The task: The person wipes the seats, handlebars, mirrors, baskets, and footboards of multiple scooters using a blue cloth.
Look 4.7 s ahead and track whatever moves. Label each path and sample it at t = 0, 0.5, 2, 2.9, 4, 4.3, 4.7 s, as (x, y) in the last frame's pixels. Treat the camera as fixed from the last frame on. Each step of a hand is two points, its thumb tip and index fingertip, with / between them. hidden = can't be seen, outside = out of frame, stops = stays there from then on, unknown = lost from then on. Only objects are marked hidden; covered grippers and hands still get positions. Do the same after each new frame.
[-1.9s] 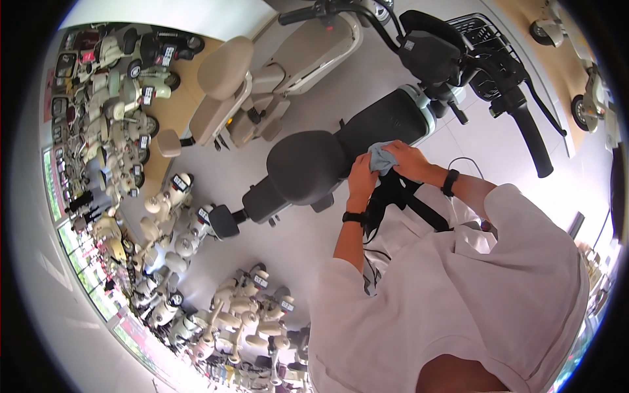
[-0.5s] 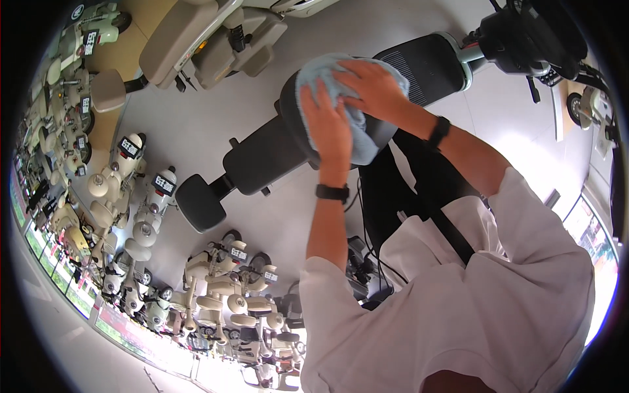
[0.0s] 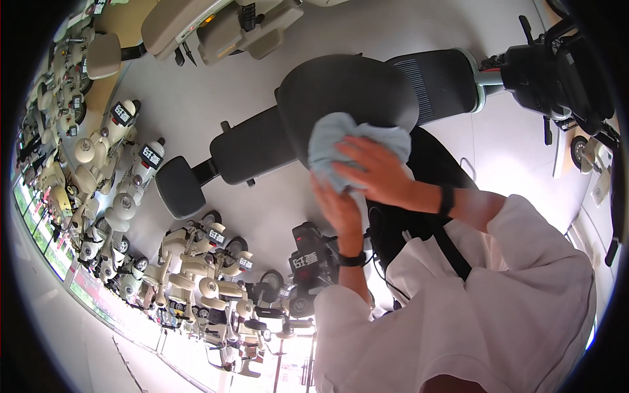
light blue cloth: (354, 147) (335, 97) (313, 132) (400, 146) (322, 74) (274, 99) (283, 135)
left hand: (338, 183)/(319, 168) (314, 94)/(295, 81) (302, 168)/(289, 165) (406, 167)/(420, 159) (317, 67)/(306, 49) (260, 96)/(251, 87) (295, 168)/(277, 167)
right hand: (356, 183)/(337, 164) (329, 93)/(314, 72) (303, 171)/(286, 164) (408, 149)/(424, 125) (313, 47)/(314, 41) (250, 90)/(252, 75) (287, 172)/(272, 159)

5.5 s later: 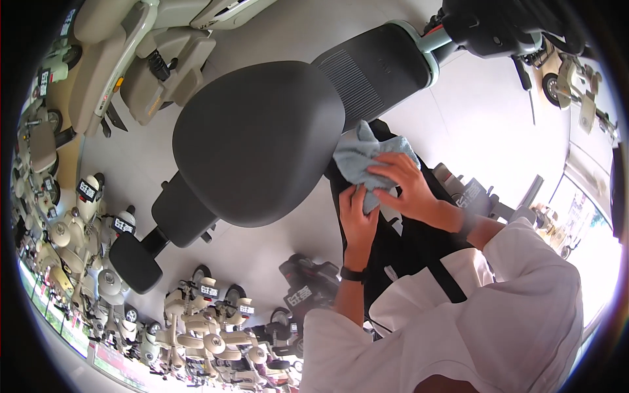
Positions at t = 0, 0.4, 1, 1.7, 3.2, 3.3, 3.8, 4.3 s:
light blue cloth: (374, 160) (382, 116) (328, 102) (364, 89) (358, 66) (378, 66) (322, 97) (330, 88)
left hand: (374, 199)/(360, 184) (391, 148)/(383, 125) (335, 120)/(319, 111) (361, 106)/(352, 93) (356, 74)/(347, 60) (379, 68)/(374, 53) (330, 115)/(315, 104) (333, 105)/(318, 92)
right hand: (377, 192)/(369, 172) (394, 135)/(391, 109) (331, 122)/(317, 103) (362, 104)/(357, 84) (356, 74)/(352, 54) (383, 69)/(384, 52) (322, 113)/(313, 95) (330, 102)/(321, 82)

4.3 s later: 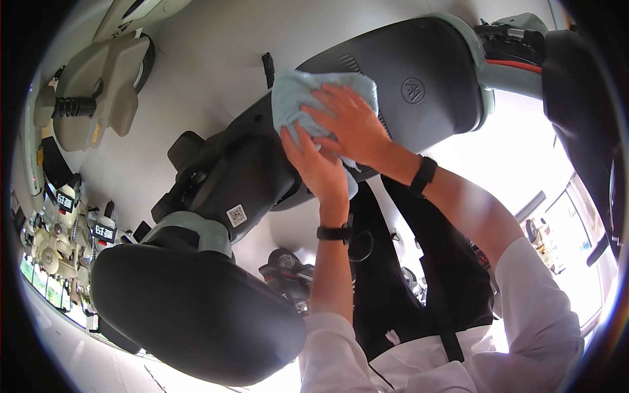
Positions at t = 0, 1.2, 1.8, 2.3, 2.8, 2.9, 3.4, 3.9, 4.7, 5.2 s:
light blue cloth: (320, 116) (333, 155) (392, 94) (321, 149) (332, 158) (344, 149) (398, 121) (371, 98) (350, 98) (432, 119)
left hand: (322, 140)/(300, 122) (329, 191)/(316, 178) (396, 91)/(393, 75) (316, 183)/(303, 170) (320, 190)/(311, 174) (331, 181)/(322, 163) (401, 128)/(401, 109) (377, 105)/(366, 83) (345, 110)/(332, 86) (435, 126)/(441, 106)
right hand: (317, 139)/(306, 107) (334, 189)/(320, 161) (400, 92)/(407, 62) (320, 183)/(306, 156) (330, 190)/(318, 160) (347, 176)/(334, 145) (407, 127)/(416, 97) (379, 103)/(378, 69) (356, 103)/(349, 69) (453, 130)/(454, 105)

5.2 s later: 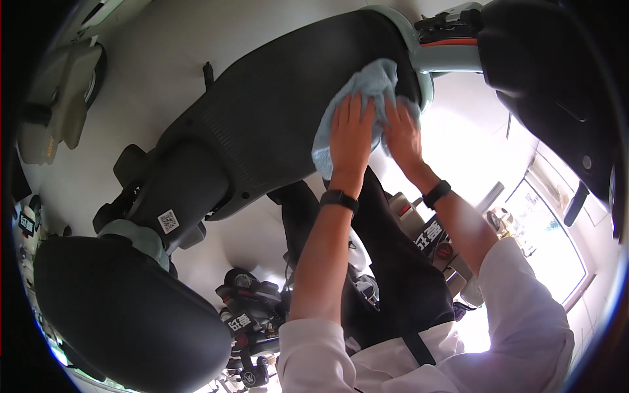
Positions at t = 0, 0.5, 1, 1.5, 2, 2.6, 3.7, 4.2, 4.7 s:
light blue cloth: (364, 113) (286, 99) (327, 195) (137, 353) (144, 346) (146, 340) (114, 294) (135, 289) (146, 286)
left hand: (368, 119)/(371, 98) (280, 122)/(270, 95) (325, 227)/(326, 199) (163, 358)/(130, 361) (183, 354)/(147, 361) (189, 351)/(153, 357) (118, 311)/(97, 300) (138, 317)/(100, 301) (136, 302)/(102, 284)
right hand: (389, 123)/(386, 96) (291, 107)/(284, 73) (348, 210)/(350, 178) (164, 350)/(117, 350) (180, 345)/(124, 330) (182, 350)/(137, 331) (127, 297)/(122, 274) (163, 289)/(168, 266) (168, 275)/(174, 247)

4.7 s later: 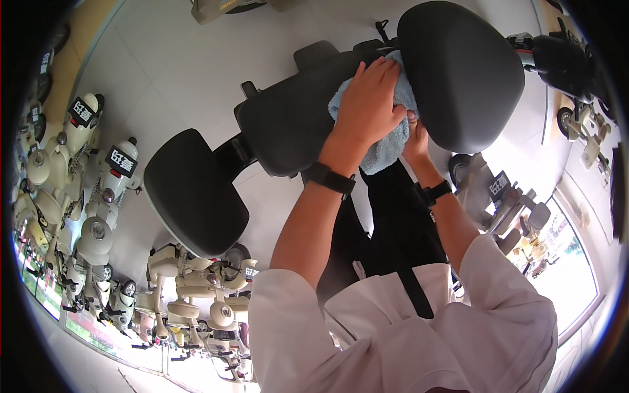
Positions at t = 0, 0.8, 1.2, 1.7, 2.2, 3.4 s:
light blue cloth: (379, 113) (333, 197) (196, 207) (211, 155) (232, 209) (358, 272)
left hand: (398, 103)/(398, 66) (325, 235)/(312, 211) (208, 241)/(183, 211) (163, 136)/(181, 109) (218, 219)/(221, 186) (353, 263)/(355, 217)
right hand: (404, 110)/(406, 97) (353, 228)/(338, 199) (224, 248)/(194, 200) (167, 172)/(177, 94) (242, 241)/(213, 197) (345, 306)/(400, 266)

